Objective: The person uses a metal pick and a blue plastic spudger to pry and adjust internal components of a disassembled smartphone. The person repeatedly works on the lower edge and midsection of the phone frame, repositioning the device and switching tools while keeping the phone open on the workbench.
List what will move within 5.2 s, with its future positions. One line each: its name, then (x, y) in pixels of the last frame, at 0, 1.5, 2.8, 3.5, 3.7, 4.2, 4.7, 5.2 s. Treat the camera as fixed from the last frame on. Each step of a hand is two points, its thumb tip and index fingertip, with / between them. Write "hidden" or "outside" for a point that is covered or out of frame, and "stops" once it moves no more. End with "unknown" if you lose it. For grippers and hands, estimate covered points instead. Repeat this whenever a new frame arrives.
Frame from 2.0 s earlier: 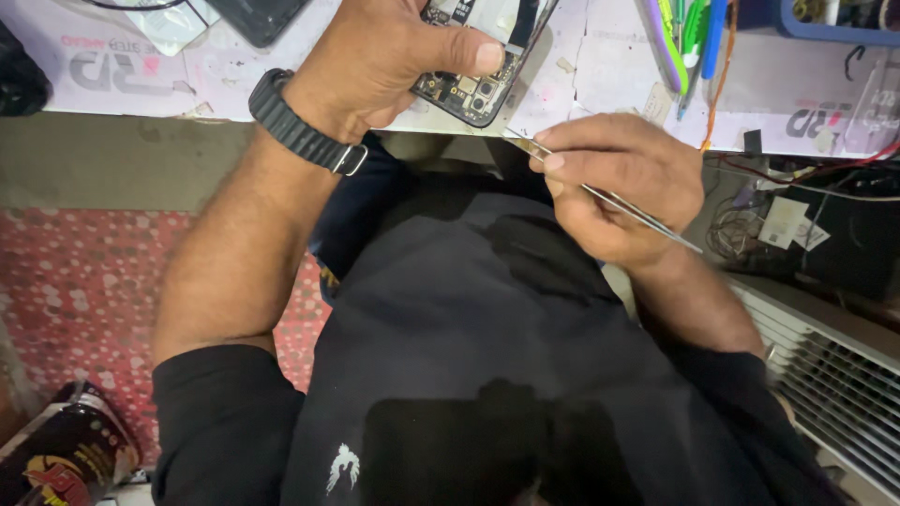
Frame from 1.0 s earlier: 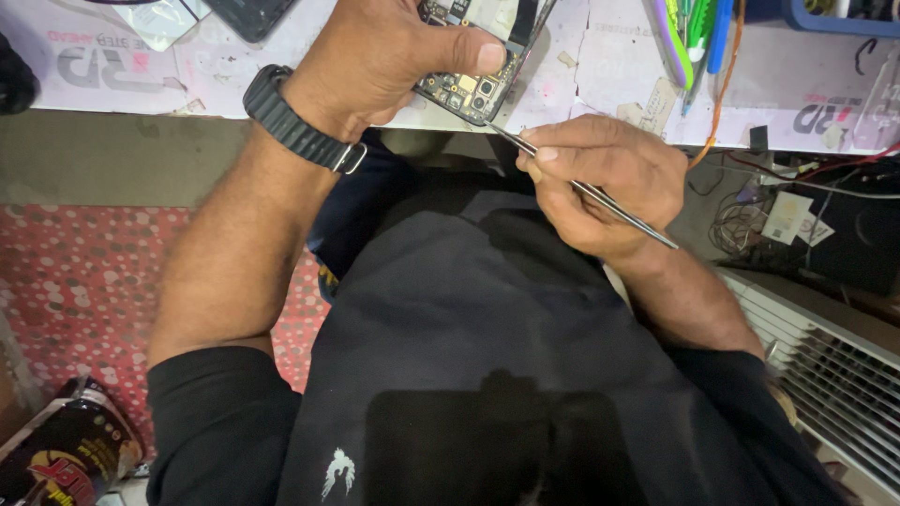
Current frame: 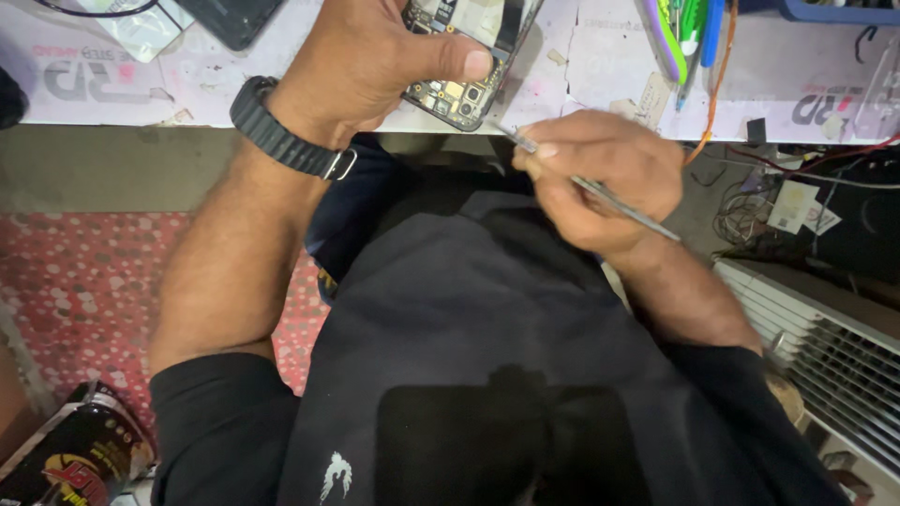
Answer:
disassembled smartphone frame: (478, 45) (495, 36) (489, 36) (492, 24) (489, 24) (490, 18) (486, 21) (484, 26)
thin metal pick: (585, 183) (591, 144) (602, 126) (565, 134) (588, 112) (614, 93) (589, 109) (570, 129)
left hand: (485, 65)/(481, 17) (480, 45)/(464, 6) (443, 128)/(413, 10) (454, 117)/(419, 3) (448, 115)/(414, 4) (452, 112)/(412, 11) stops
right hand: (535, 155)/(545, 152) (552, 130)/(563, 116) (548, 114)/(553, 108) (538, 110)/(545, 100) (554, 91)/(561, 84) (569, 74)/(577, 76) (565, 81)/(570, 75) (544, 102)/(546, 95)

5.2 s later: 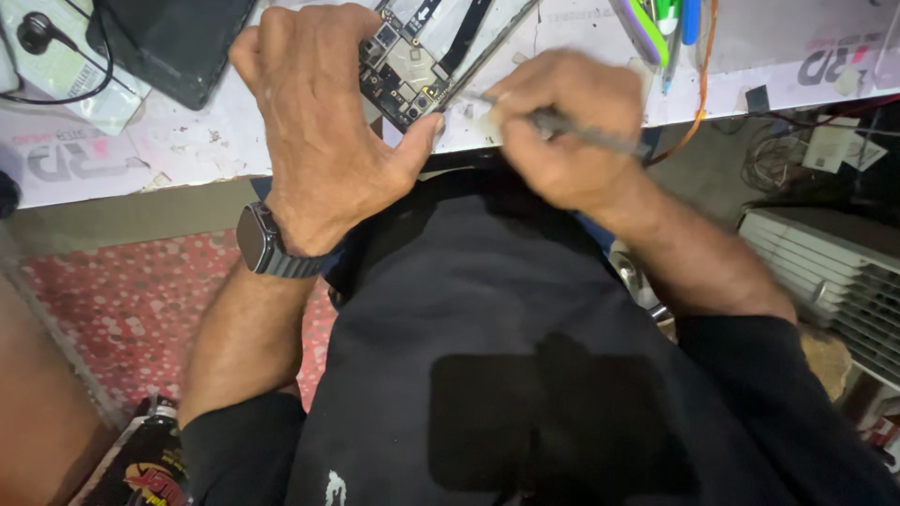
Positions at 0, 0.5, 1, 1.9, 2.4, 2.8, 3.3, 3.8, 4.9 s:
thin metal pick: (554, 124) (544, 132) (537, 138) (607, 60) (595, 68) (623, 67) (603, 87) (591, 97) (580, 105)
left hand: (424, 126)/(369, 35) (426, 124)/(372, 32) (426, 124)/(370, 37) (411, 113)/(363, 40) (410, 122)/(362, 49) (405, 126)/(359, 50) (408, 126)/(360, 56) (414, 134)/(365, 56) (412, 115)/(364, 45)
right hand: (523, 98)/(523, 92) (512, 101)/(520, 100) (507, 97)/(515, 97) (558, 40)/(561, 40) (545, 48)/(549, 51) (565, 44)/(581, 41) (551, 52)/(565, 50) (550, 64)/(571, 62) (546, 74)/(564, 62)

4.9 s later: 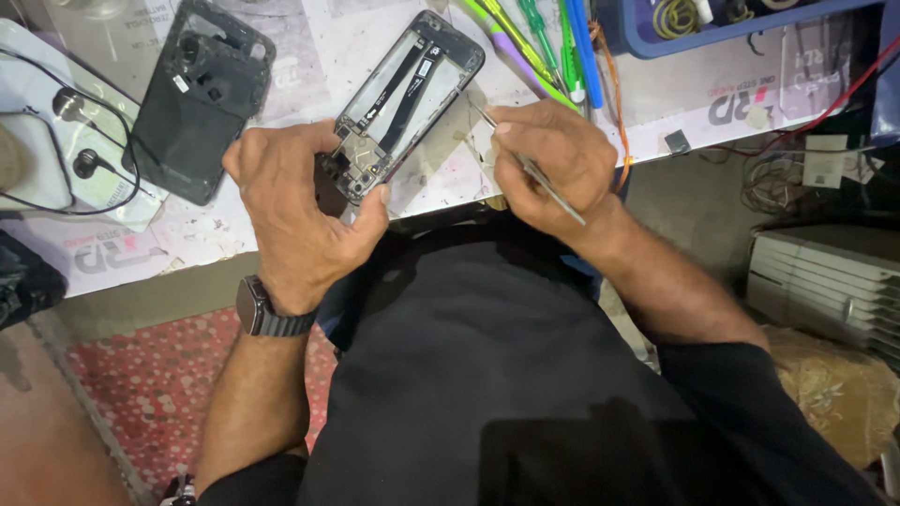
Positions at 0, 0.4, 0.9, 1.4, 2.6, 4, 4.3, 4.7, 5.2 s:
thin metal pick: (526, 163) (515, 181) (511, 186) (523, 180) (544, 140) (515, 172) (547, 145) (542, 144) (533, 172)
right hand: (496, 141)/(502, 132) (498, 149)/(497, 136) (498, 157)/(497, 151) (498, 139)/(499, 130) (514, 132)/(509, 128) (505, 139)/(501, 132) (512, 132)/(509, 128) (505, 138)/(501, 138) (501, 146)/(504, 135)

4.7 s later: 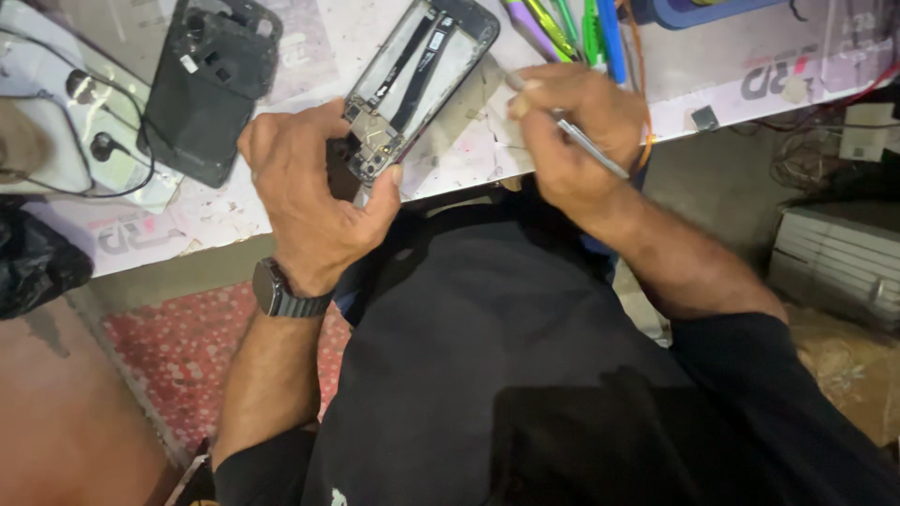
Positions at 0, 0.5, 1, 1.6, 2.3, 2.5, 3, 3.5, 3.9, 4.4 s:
thin metal pick: (560, 121) (549, 151) (517, 167) (558, 131) (538, 147) (542, 146) (596, 113) (520, 63) (484, 96) (617, 127)
right hand: (521, 115)/(517, 115) (517, 124)/(520, 112) (515, 134)/(512, 130) (514, 112)/(512, 103) (528, 116)/(527, 108) (530, 112)/(531, 107) (552, 90)/(553, 86) (486, 76)/(484, 55) (510, 68)/(495, 57) (564, 127)/(581, 131)

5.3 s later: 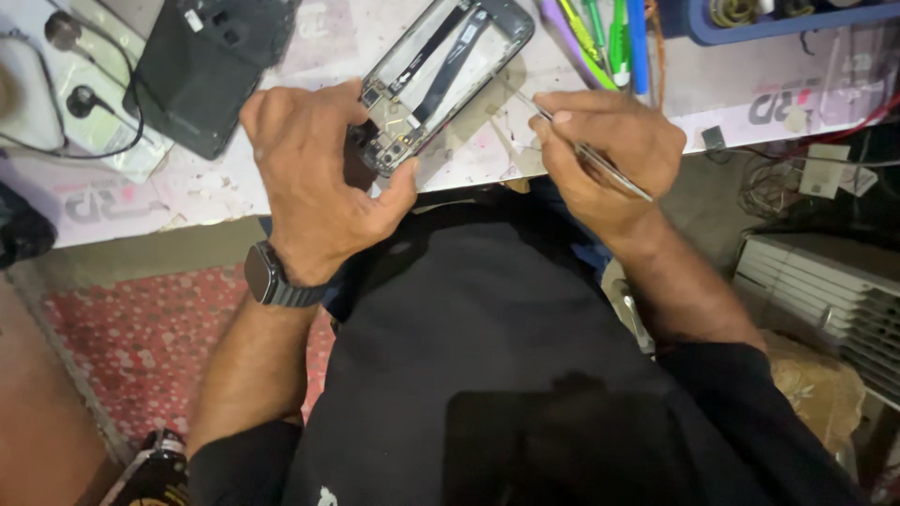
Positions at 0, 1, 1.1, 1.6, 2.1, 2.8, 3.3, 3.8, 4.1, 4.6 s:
thin metal pick: (579, 146) (543, 205) (552, 188) (543, 167) (535, 150) (520, 173) (541, 178) (531, 194) (532, 189) (541, 181)
left hand: (413, 166)/(360, 107) (420, 163)/(369, 120) (427, 163)/(373, 117) (426, 155)/(370, 108) (408, 153)/(365, 107) (419, 156)/(366, 109) (423, 163)/(367, 118) (427, 169)/(368, 128) stops
right hand: (533, 125)/(559, 121) (510, 168)/(532, 167) (504, 172)/(527, 168) (510, 146)/(540, 144) (507, 135)/(525, 131) (488, 153)/(510, 151) (507, 159)/(526, 157) (501, 173)/(523, 172) (504, 167)/(525, 165) (514, 160)/(535, 155)

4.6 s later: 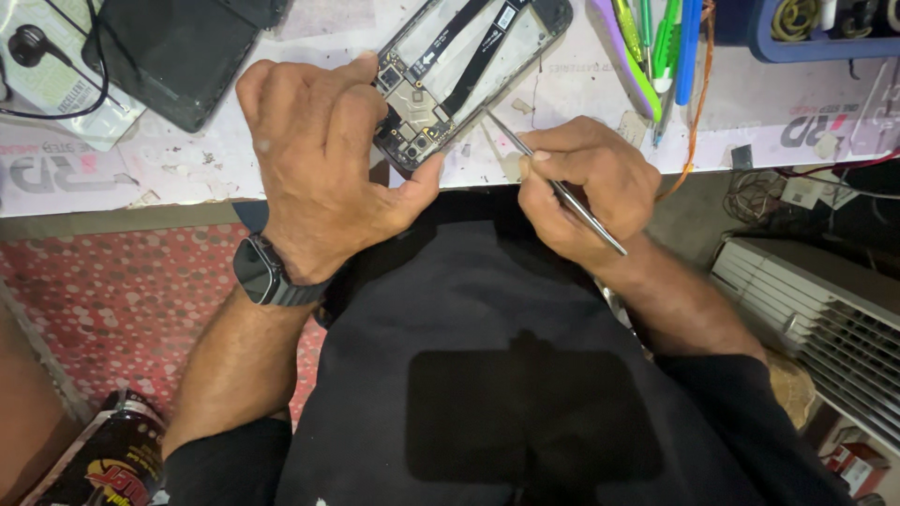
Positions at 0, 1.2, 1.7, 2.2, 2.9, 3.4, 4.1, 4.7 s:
disassembled smartphone frame: (467, 67) (465, 65) (465, 66) (464, 52) (458, 43) (461, 42) (463, 58) (461, 61)
thin metal pick: (555, 183) (557, 175) (546, 181) (553, 177) (540, 155) (546, 158) (561, 164) (551, 175)
left hand: (430, 145)/(377, 108) (431, 152)/(371, 111) (434, 152)/(371, 111) (431, 152)/(390, 87) (431, 137)/(387, 89) (433, 138)/(388, 87) (423, 148)/(372, 110) (431, 145)/(375, 106)
right hand: (528, 156)/(553, 155) (525, 152)/(553, 153) (516, 152)/(545, 157) (521, 151)/(544, 152) (513, 133)/(532, 131) (514, 134)/(533, 131) (527, 138)/(556, 142) (520, 149)/(548, 156)

